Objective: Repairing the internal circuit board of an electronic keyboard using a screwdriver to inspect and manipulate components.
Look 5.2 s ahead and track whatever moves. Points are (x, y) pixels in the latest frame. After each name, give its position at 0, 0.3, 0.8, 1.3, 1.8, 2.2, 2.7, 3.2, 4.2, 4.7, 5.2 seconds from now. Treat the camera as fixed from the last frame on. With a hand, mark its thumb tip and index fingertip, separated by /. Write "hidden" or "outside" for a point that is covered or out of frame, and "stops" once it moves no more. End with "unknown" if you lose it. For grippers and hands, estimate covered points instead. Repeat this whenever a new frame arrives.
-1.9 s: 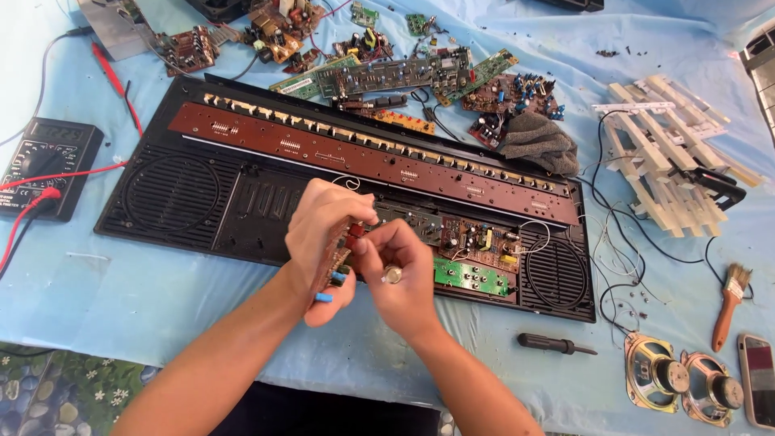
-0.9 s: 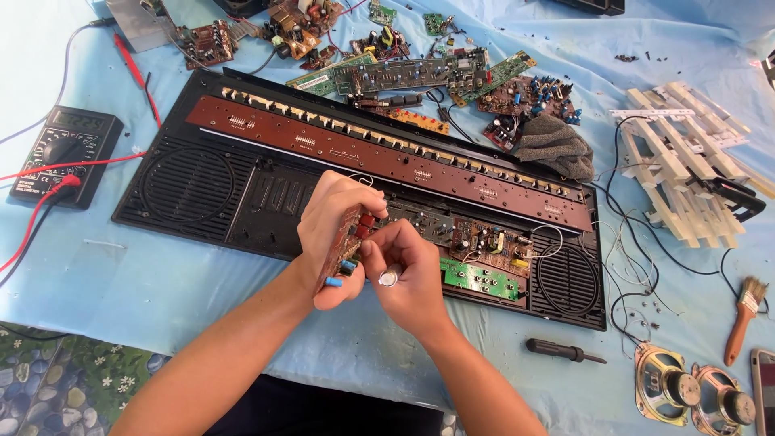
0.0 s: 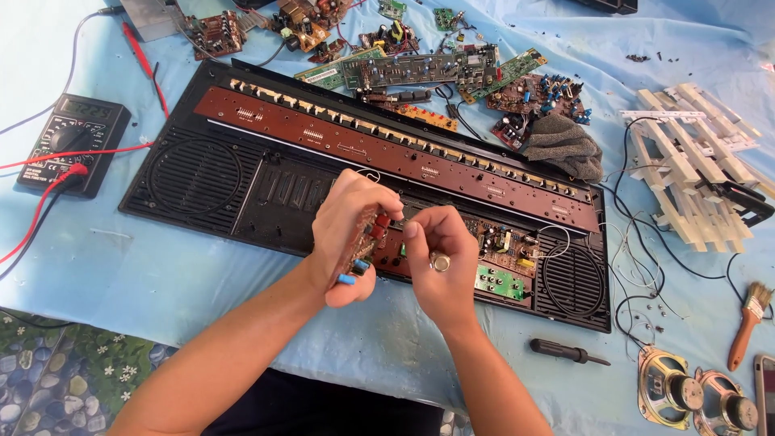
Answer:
brown circuit board with blue capacitors: (363, 242) (346, 223) (342, 199) (331, 195) (379, 217) (384, 221) (373, 218) (376, 218) (330, 196) (311, 192) (297, 184)
clear-handled tester screwdriver: (437, 260) (459, 271) (527, 188) (487, 273) (469, 266) (475, 268) (447, 307) (462, 263) (452, 251) (416, 266) (402, 255)
left hand: (326, 316)/(400, 212) (280, 271)/(382, 199) (268, 213)/(364, 168) (244, 185)/(361, 171) (324, 178)/(413, 201) (335, 181)/(419, 206) (321, 177)/(405, 201) (324, 178)/(407, 202) (249, 190)/(349, 166) (225, 188)/(327, 156) (207, 195)/(311, 151)
right hand: (413, 224)/(409, 233) (420, 235)/(417, 238) (516, 174)/(530, 162) (515, 308)/(477, 253) (446, 265)/(431, 259) (441, 270)/(431, 261) (401, 299)/(405, 274) (423, 254)/(418, 254) (466, 256)/(442, 216) (406, 270)/(400, 251) (401, 265)/(403, 243)

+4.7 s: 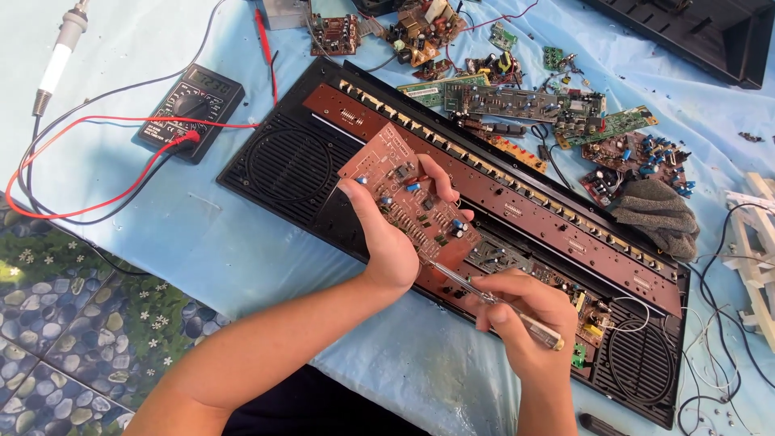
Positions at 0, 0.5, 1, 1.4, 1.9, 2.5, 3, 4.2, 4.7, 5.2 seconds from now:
brown circuit board with blue capacitors: (409, 206) (399, 196) (402, 199) (395, 203) (382, 196) (399, 201) (398, 200) (410, 202) (403, 195) (402, 208)
clear-handled tester screwdriver: (496, 304) (480, 287) (474, 288) (460, 287) (443, 284) (465, 281) (461, 284) (463, 290) (455, 282) (461, 292)
left hand: (331, 186)/(432, 174) (315, 190)/(419, 166) (321, 201)/(425, 172) (311, 206)/(417, 175) (294, 216)/(406, 174) (304, 204)/(422, 176) (305, 202)/(425, 176) (327, 200)/(442, 185) (322, 177)/(427, 173) (317, 220)/(434, 190)
right hand: (487, 306)/(481, 283) (476, 297)/(483, 275) (475, 295)/(467, 274) (455, 295)/(455, 280) (442, 289)/(443, 279) (460, 289)/(465, 273) (454, 292)/(459, 277) (454, 299)/(452, 277) (459, 276)/(452, 260) (455, 301)/(450, 285)

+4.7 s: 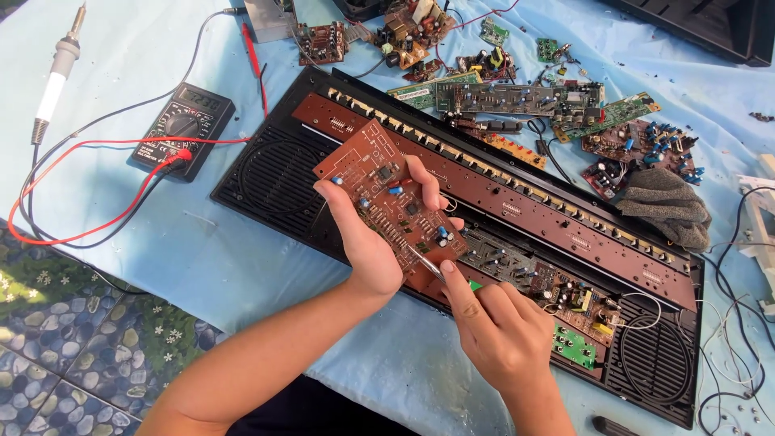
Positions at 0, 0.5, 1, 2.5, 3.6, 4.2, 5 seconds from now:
brown circuit board with blue capacitors: (391, 202) (388, 215) (390, 211) (400, 208) (399, 208) (431, 218) (435, 230)
clear-handled tester screwdriver: (453, 287) (461, 297) (456, 292) (464, 282) (457, 292) (478, 307) (479, 304)
left hand: (309, 189)/(414, 178) (302, 232)/(421, 196) (302, 213)/(419, 191) (317, 192)/(411, 179) (310, 201)/(416, 184) (366, 208)/(461, 200) (378, 231)/(472, 214)
right hand: (457, 280)/(448, 265) (455, 306)/(449, 290) (458, 289)/(455, 278) (454, 278)/(471, 297) (453, 289)/(465, 302) (447, 291)/(454, 272) (451, 296)/(457, 280)

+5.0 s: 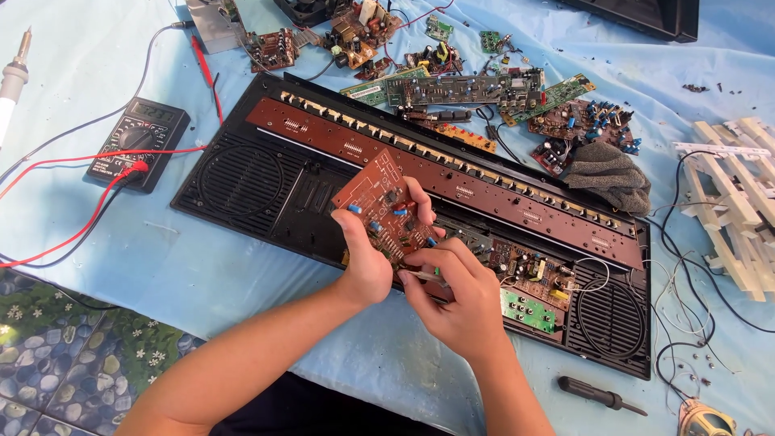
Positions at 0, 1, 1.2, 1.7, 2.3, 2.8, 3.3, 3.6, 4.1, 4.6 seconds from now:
brown circuit board with blue capacitors: (384, 214) (382, 247) (382, 241) (380, 235) (386, 234) (387, 226) (386, 226) (390, 226) (387, 232) (386, 233)
clear-handled tester screwdriver: (434, 281) (443, 279) (434, 296) (433, 297) (444, 289) (437, 296) (424, 306) (423, 304) (426, 298) (425, 307)
left hand: (328, 219)/(418, 197) (339, 303)/(424, 226) (338, 293)/(422, 223) (335, 282)/(420, 219) (319, 275)/(418, 227) (321, 261)/(425, 216) (316, 256)/(422, 213) (321, 250)/(424, 211) (321, 263)/(428, 219) (317, 267)/(424, 219)
right hand: (408, 277)/(411, 261) (409, 283)/(413, 281) (411, 284)/(413, 271) (405, 283)/(410, 276) (414, 269)/(412, 275) (413, 271)/(410, 278) (411, 269)/(401, 277) (408, 274)/(403, 278) (411, 273)/(407, 278) (404, 277)/(401, 282)

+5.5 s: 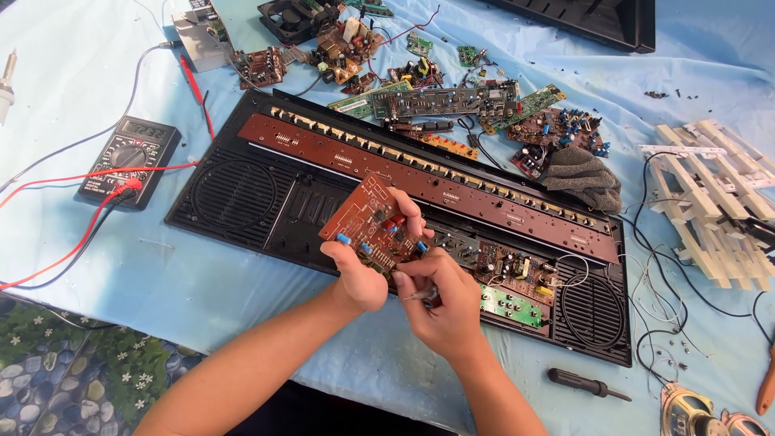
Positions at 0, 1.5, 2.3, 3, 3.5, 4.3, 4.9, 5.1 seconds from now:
brown circuit board with blue capacitors: (375, 228) (386, 221) (374, 213) (374, 219) (363, 206) (343, 210) (352, 209) (360, 210)
clear-handled tester screwdriver: (427, 294) (420, 295) (466, 277) (454, 284) (497, 230) (423, 279) (419, 287) (419, 287)
left hand: (307, 262)/(411, 217) (333, 249)/(416, 213) (315, 211)/(399, 194) (300, 215)/(404, 197) (292, 206)/(388, 182) (267, 228)/(357, 175) (281, 219)/(367, 179) (297, 220)/(378, 185)
right hand: (401, 269)/(400, 270) (413, 263)/(410, 267) (437, 255)/(434, 255) (406, 271)/(405, 270) (463, 226)/(463, 231) (391, 265)/(394, 251) (392, 260)/(392, 245) (391, 257)/(389, 241)

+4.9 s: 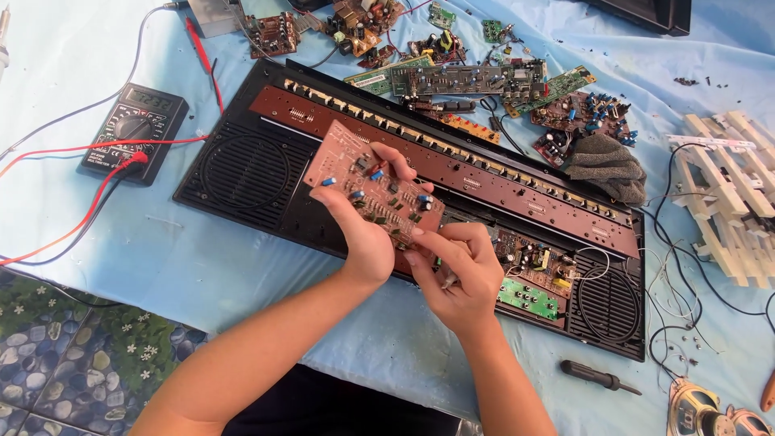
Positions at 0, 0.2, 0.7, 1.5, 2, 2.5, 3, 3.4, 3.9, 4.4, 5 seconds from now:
brown circuit board with blue capacitors: (374, 190) (382, 191) (382, 191) (382, 193) (402, 204) (410, 203) (390, 183) (366, 178) (366, 188) (374, 191) (373, 183)
clear-handled tester screwdriver: (443, 274) (443, 274) (439, 278) (502, 274) (526, 254) (507, 259) (485, 232) (440, 252) (414, 246) (416, 246) (420, 243)
left hand: (301, 200)/(390, 158) (317, 200)/(400, 165) (317, 197)/(400, 165) (306, 190)/(398, 166) (322, 203)/(423, 175) (352, 220)/(443, 173) (311, 192)/(416, 170) (289, 188)/(391, 157) (299, 209)/(399, 170) (333, 225)/(411, 179) (324, 207)/(400, 162)
right hand: (414, 245)/(416, 229) (413, 241)/(413, 225) (409, 242)/(406, 227) (464, 257)/(450, 236) (534, 227)/(492, 257) (478, 227)/(487, 211) (482, 237)/(479, 220) (437, 252)/(431, 236) (418, 249)/(421, 237) (419, 250)/(422, 237) (422, 242)/(421, 235)

